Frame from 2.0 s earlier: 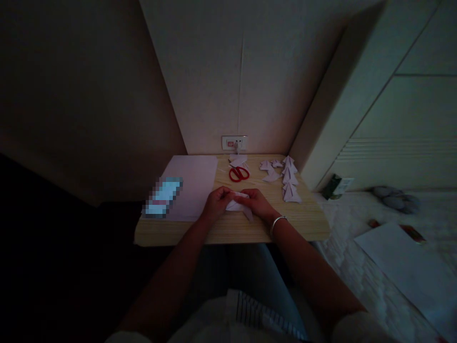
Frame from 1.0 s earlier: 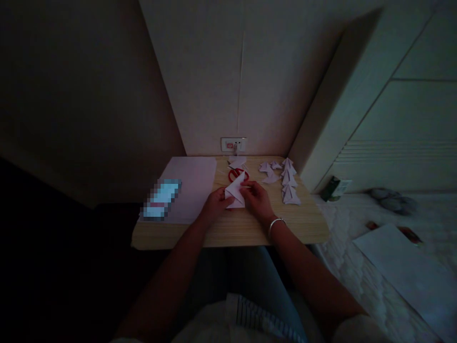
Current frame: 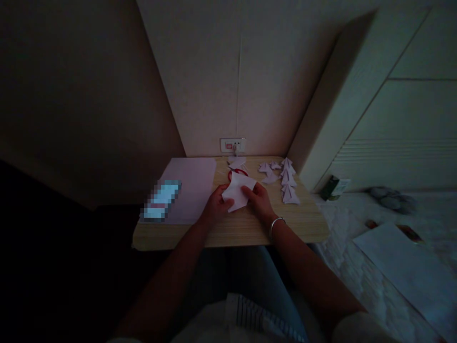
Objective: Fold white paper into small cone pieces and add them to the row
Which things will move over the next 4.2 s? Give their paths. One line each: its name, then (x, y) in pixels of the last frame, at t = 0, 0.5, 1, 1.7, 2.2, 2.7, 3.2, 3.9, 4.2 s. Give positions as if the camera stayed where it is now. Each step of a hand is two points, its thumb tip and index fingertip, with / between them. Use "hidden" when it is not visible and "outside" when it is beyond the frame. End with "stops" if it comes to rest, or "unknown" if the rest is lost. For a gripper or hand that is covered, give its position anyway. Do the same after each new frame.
folded white paper piece: (238, 191) (239, 197) (234, 194) (235, 198) (237, 199) (238, 200) (234, 202) stops
left hand: (235, 201)/(231, 187) (235, 203)/(235, 197) (234, 199)/(231, 192) (224, 191)/(229, 195) (232, 195)/(231, 191) (233, 196)/(235, 194) (230, 193)/(230, 193) stops
right hand: (243, 187)/(242, 184) (241, 192)/(243, 186) (237, 194)/(240, 191) (238, 195)/(236, 192) (241, 197)/(236, 189) (242, 196)/(238, 191) (237, 198)/(234, 190) (236, 197)/(233, 193) (237, 196)/(236, 194)

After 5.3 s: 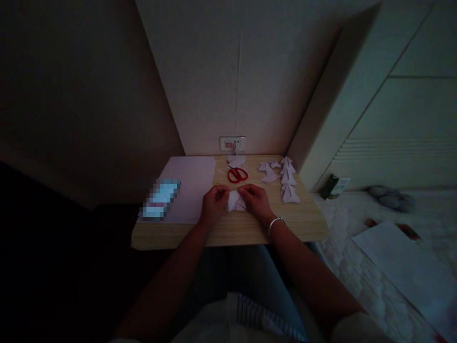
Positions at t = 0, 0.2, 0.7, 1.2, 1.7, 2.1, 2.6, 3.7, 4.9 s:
folded white paper piece: (235, 200) (242, 201) (237, 193) (235, 197) (236, 200) (235, 201) (236, 196) (235, 193) (228, 187)
left hand: (229, 192)/(228, 191) (231, 195)/(233, 193) (230, 193)/(230, 192) (232, 195)/(235, 194) (234, 197)/(235, 198) (231, 194)/(232, 195) (233, 195)/(233, 193) stops

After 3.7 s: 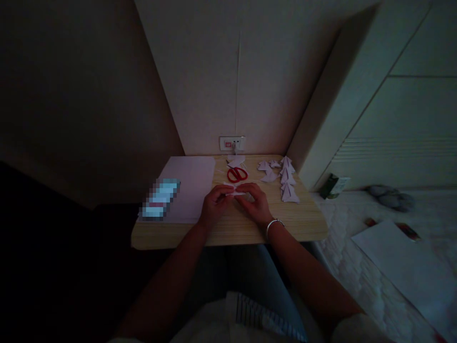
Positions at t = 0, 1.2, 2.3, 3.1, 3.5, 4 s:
folded white paper piece: (235, 192) (228, 187) (229, 191) (227, 188) (226, 188) (222, 188)
left hand: (232, 196)/(233, 193) (230, 190)/(232, 190) (229, 190)/(229, 193) (228, 189)/(227, 192) (228, 189)/(226, 192) (222, 186)/(219, 190)
right hand: (237, 197)/(236, 192) (236, 190)/(237, 192) (237, 188)/(237, 191) (231, 192)/(235, 204) (228, 196)/(233, 207) (235, 190)/(233, 196)

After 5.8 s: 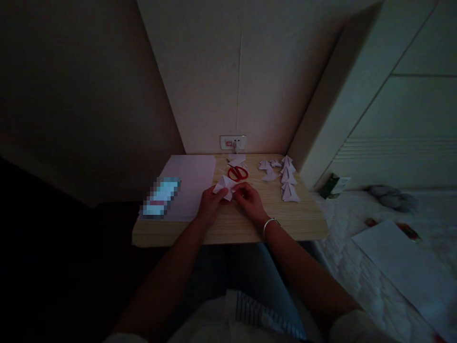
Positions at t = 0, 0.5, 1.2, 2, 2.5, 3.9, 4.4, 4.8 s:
right hand: (234, 194)/(234, 191) (233, 197)/(229, 195) (232, 193)/(229, 192) (231, 194)/(229, 193) (231, 195)/(229, 194) (230, 194)/(232, 201) stops

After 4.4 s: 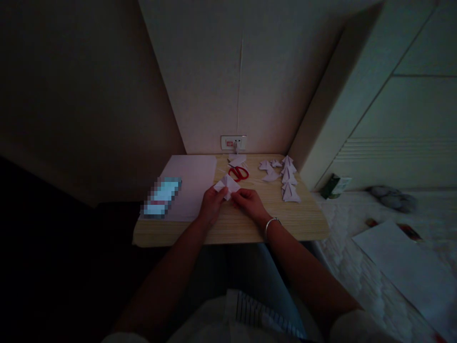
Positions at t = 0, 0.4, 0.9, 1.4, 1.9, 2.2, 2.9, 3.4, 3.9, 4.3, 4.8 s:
folded white paper piece: (227, 186) (228, 186) (229, 184) (229, 185) (230, 186) (230, 186) (229, 186) (223, 182) (232, 188) (228, 196) (227, 201)
right hand: (232, 193)/(233, 202) (232, 194)/(234, 202) (233, 193)/(234, 201) (231, 195)/(232, 201) (227, 200)/(230, 209) (228, 202)/(229, 209) (232, 194)/(233, 201) (234, 191)/(235, 197) (237, 191)/(240, 182) (238, 190)/(235, 183) (231, 195)/(229, 191)

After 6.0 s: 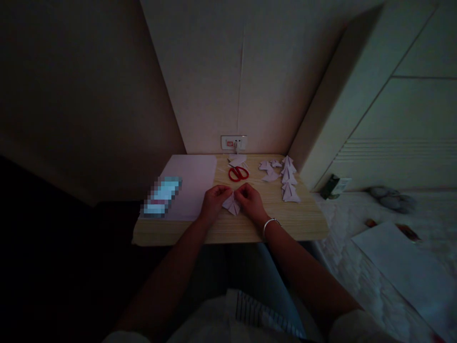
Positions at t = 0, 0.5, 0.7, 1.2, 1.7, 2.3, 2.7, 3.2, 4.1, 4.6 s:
folded white paper piece: (232, 203) (232, 203) (232, 203) (232, 203) (231, 200) (232, 203) (231, 203) (227, 193) (235, 195) (231, 189)
left hand: (232, 191)/(230, 190) (230, 191)/(228, 191) (230, 191)/(228, 191) (231, 191)/(229, 192) (227, 189)/(226, 189) (231, 192)/(229, 193) (231, 192)/(229, 193) (222, 186)/(221, 185) (225, 187)/(225, 190) (226, 187)/(225, 186)
right hand: (235, 192)/(238, 195) (233, 193)/(236, 194) (233, 193)/(236, 192) (236, 192)/(235, 185) (230, 197)/(233, 201) (229, 198)/(233, 203) (229, 198)/(234, 203) (235, 191)/(235, 193) (241, 188)/(243, 194) (238, 189)/(236, 186)

